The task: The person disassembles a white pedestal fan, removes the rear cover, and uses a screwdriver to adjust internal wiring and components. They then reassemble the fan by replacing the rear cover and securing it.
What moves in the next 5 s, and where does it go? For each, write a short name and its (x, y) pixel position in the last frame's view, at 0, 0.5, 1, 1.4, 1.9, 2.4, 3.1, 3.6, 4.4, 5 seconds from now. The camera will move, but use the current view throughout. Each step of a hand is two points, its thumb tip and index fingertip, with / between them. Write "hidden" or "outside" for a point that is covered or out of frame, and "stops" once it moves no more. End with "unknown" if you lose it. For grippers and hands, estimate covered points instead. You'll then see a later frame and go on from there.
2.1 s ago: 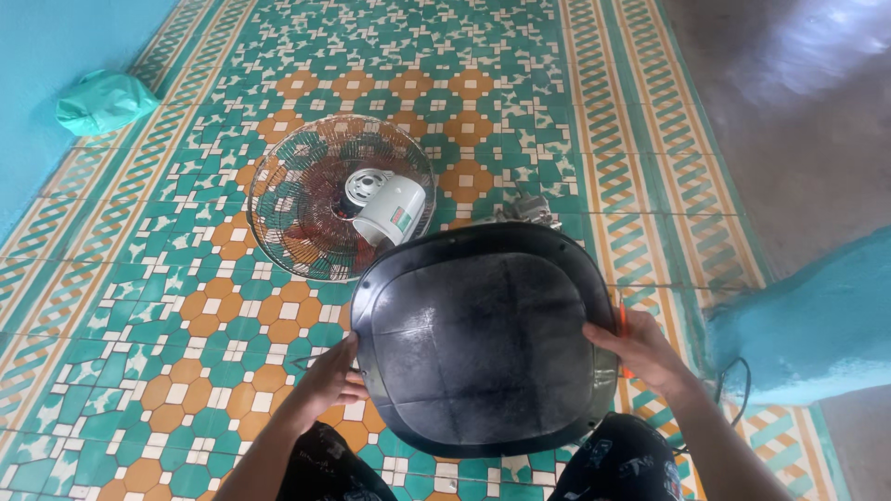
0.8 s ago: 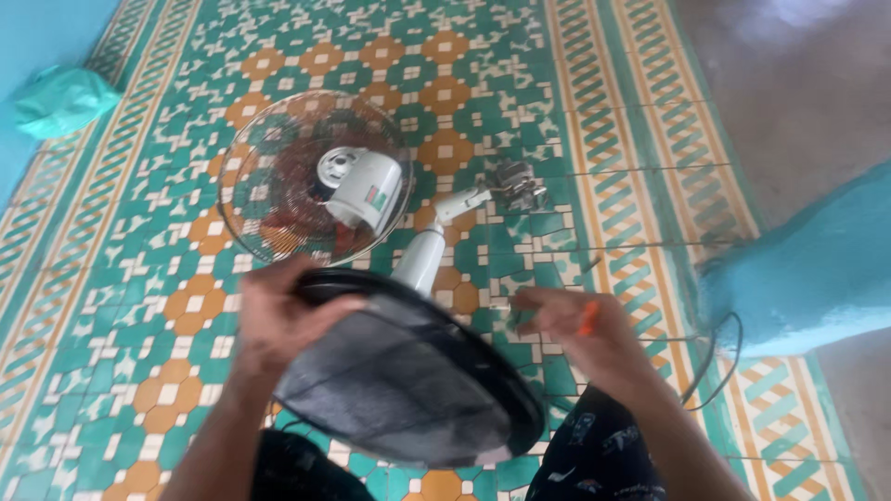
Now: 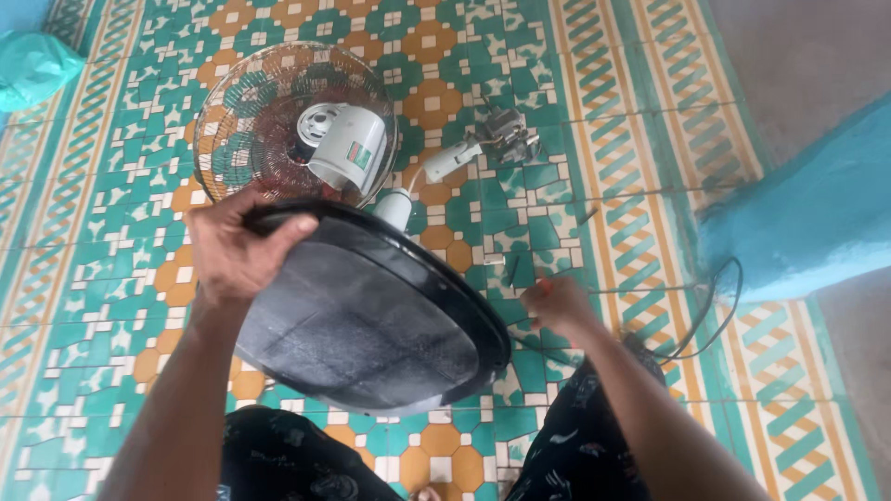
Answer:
black fan base: (369, 309) (375, 303) (387, 277) (406, 276) (408, 292) (417, 280) (425, 250) (420, 249) (412, 280) (417, 277)
orange screwdriver: (542, 289) (548, 267) (554, 247) (558, 232) (510, 234) (506, 210) (480, 141) (485, 144) (497, 187) (472, 193)
left hand: (309, 220)/(285, 208) (386, 245)/(347, 225) (381, 189)/(377, 206) (391, 162)/(380, 196) (430, 200)/(414, 213) (438, 198)/(416, 188) (415, 133)/(390, 157) (419, 142)/(409, 146) (446, 187)/(448, 170) (435, 170)/(448, 169)
right hand: (524, 293)/(529, 302) (485, 343)/(489, 330) (484, 322)/(482, 313) (549, 247)/(551, 250) (484, 223)/(486, 221) (493, 200)/(499, 202) (475, 142)/(485, 134) (477, 144)/(487, 141) (458, 172)/(457, 169) (476, 198)/(474, 184)

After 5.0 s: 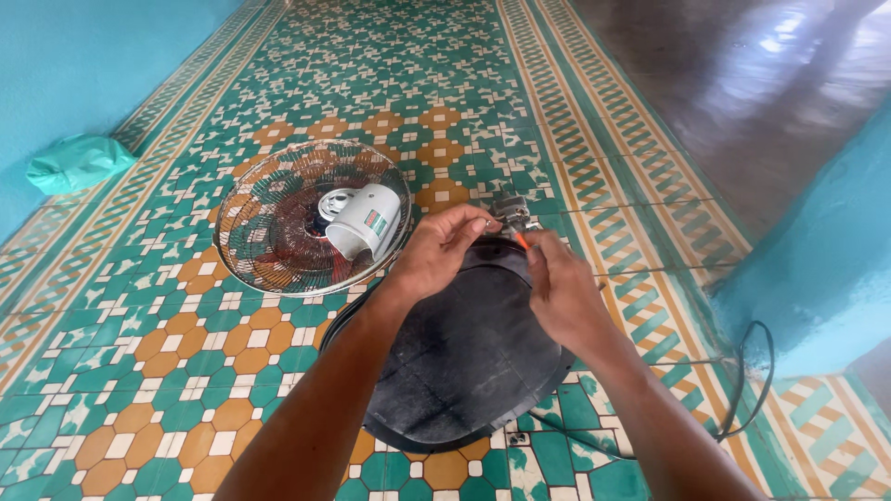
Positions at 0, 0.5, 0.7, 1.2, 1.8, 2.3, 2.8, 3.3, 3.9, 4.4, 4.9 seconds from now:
orange screwdriver: (525, 245) (514, 242) (517, 246) (536, 292) (538, 298) (541, 296) (536, 297) (528, 292) (523, 283) (534, 278) (531, 272)
left hand: (483, 222)/(495, 225) (489, 226)/(500, 229) (491, 232)/(497, 233) (494, 242)/(498, 240) (486, 257)/(489, 231) (490, 254)/(486, 235) (489, 255)/(485, 236) (488, 248)/(487, 232) stops
right hand: (530, 249)/(525, 237) (531, 258)/(511, 231) (532, 256)/(509, 221) (518, 277)/(500, 244) (512, 266)/(500, 265) (507, 270)/(500, 261) (505, 268)/(499, 265) (508, 279)/(500, 261) (517, 289)/(513, 270) (522, 271)/(522, 261) (523, 261)/(525, 253)

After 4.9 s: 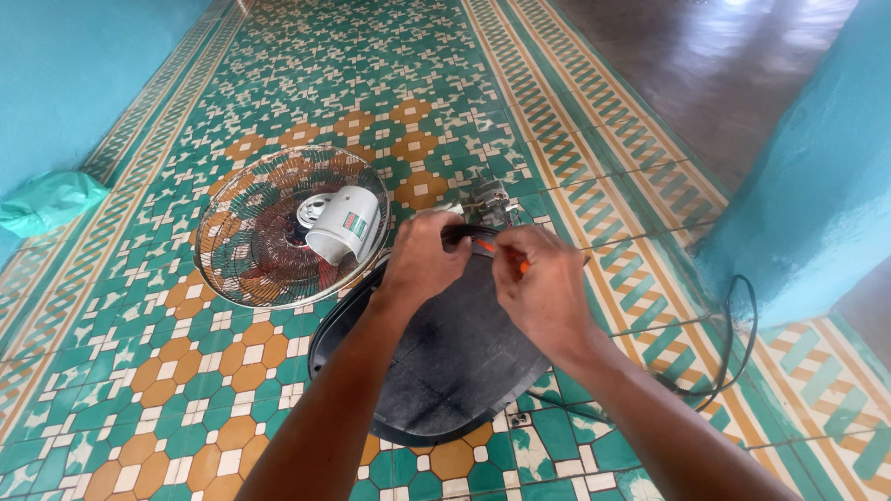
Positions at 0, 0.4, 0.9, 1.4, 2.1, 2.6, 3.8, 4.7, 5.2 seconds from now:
orange screwdriver: (510, 259) (513, 272) (516, 273) (520, 275) (518, 278) (512, 276) (506, 269) stops
right hand: (500, 249)/(501, 241) (494, 263)/(510, 255) (508, 270)/(516, 253) (508, 274)/(510, 255) (508, 277)/(510, 258) (505, 276)/(506, 262) stops

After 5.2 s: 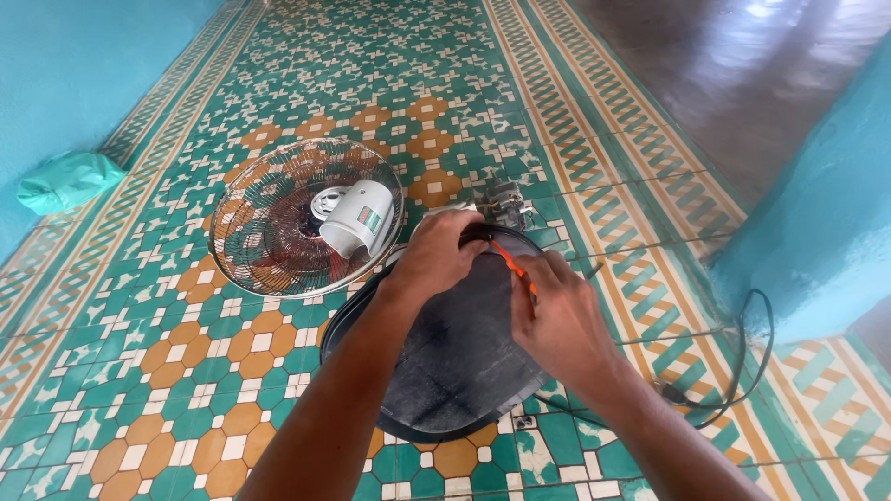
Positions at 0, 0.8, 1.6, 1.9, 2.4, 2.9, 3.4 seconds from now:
orange screwdriver: (519, 274) (529, 270) (518, 265) (517, 261) (513, 256) (522, 253) (515, 249)
left hand: (485, 243)/(481, 220) (490, 241)/(476, 224) (495, 242)/(480, 218) (499, 256)/(480, 218) (501, 260)/(486, 222) stops
right hand: (517, 279)/(514, 263) (525, 274)/(526, 263) (520, 288)/(532, 261) (514, 279)/(531, 268) (518, 274)/(534, 266) (548, 283)/(561, 271) (534, 289)/(540, 278)

